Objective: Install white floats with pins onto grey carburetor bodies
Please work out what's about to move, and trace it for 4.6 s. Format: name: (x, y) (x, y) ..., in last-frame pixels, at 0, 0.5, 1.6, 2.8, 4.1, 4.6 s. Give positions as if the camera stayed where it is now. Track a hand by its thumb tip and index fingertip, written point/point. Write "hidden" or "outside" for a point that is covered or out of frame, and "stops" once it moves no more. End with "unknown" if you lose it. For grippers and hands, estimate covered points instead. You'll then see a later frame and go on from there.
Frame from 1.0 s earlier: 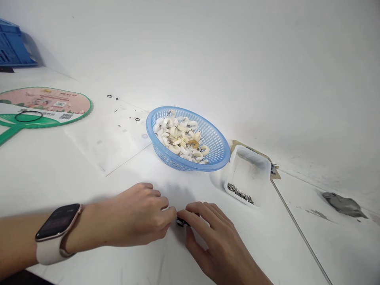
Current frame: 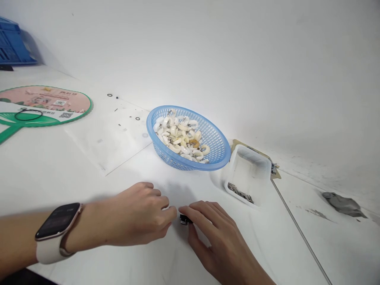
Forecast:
small black part with metal ring: (184, 219) (181, 221) (182, 220) (185, 225) (187, 228) (184, 224)
left hand: (167, 216)/(163, 218) (166, 216)/(161, 219) (167, 217)/(162, 219) (183, 219)/(176, 228) (183, 226)/(188, 220) (178, 220)/(187, 220)
right hand: (197, 223)/(180, 214) (193, 223)/(178, 216) (192, 221)/(181, 221) (189, 231)/(181, 228) (196, 233)/(191, 236) (191, 228)/(184, 228)

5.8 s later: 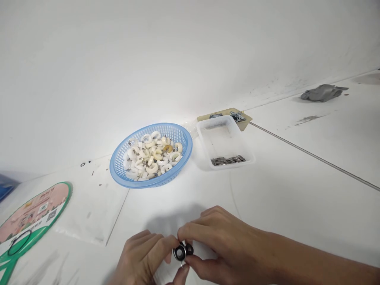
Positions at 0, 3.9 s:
left hand: (177, 253)/(179, 245) (178, 254)/(165, 254)
right hand: (195, 256)/(185, 252) (180, 241)/(172, 249)

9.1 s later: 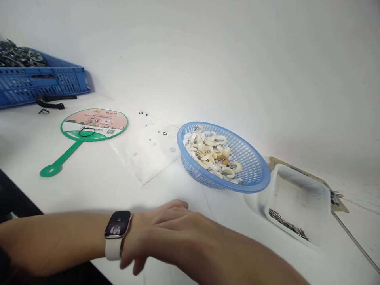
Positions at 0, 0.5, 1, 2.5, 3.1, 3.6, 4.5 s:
small black part with metal ring: hidden (213, 232) (213, 226) (273, 163) (277, 173) (277, 179) (274, 181)
left hand: (181, 236)/(177, 232) (197, 222)/(197, 229) (202, 220)/(195, 229) (207, 245)/(209, 249) (208, 247)/(204, 253) (209, 245)/(203, 252) (209, 243)/(200, 252)
right hand: outside/(119, 276) (225, 219)/(219, 215) (220, 223)/(249, 247) (271, 168)/(274, 169) (265, 177)/(273, 183) (265, 184)/(263, 188) (267, 187)/(269, 191)

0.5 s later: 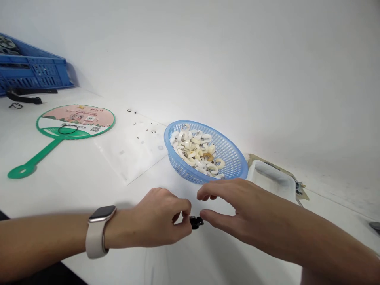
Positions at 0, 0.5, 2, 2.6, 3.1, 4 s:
small black part with metal ring: (195, 222) (194, 216) (250, 158) (254, 167) (253, 172) (251, 174)
left hand: (181, 215)/(181, 221) (185, 212)/(178, 220) (190, 235)/(191, 238) (190, 236)/(186, 242) (191, 235)/(185, 242) (191, 233)/(183, 242)
right hand: (206, 209)/(200, 206) (201, 213)/(225, 232) (249, 162)/(252, 163) (244, 170)/(250, 176) (244, 177)/(242, 180) (245, 179)/(247, 183)

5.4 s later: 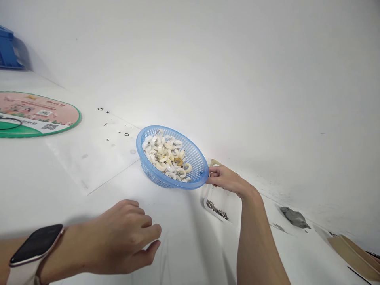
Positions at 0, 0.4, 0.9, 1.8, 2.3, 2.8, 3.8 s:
right hand: (203, 180)/(202, 181) (204, 181)/(202, 178) (204, 178)/(203, 178) (203, 178)/(205, 178) (209, 174)/(207, 175) (206, 177)/(206, 178) (205, 176)/(205, 177)

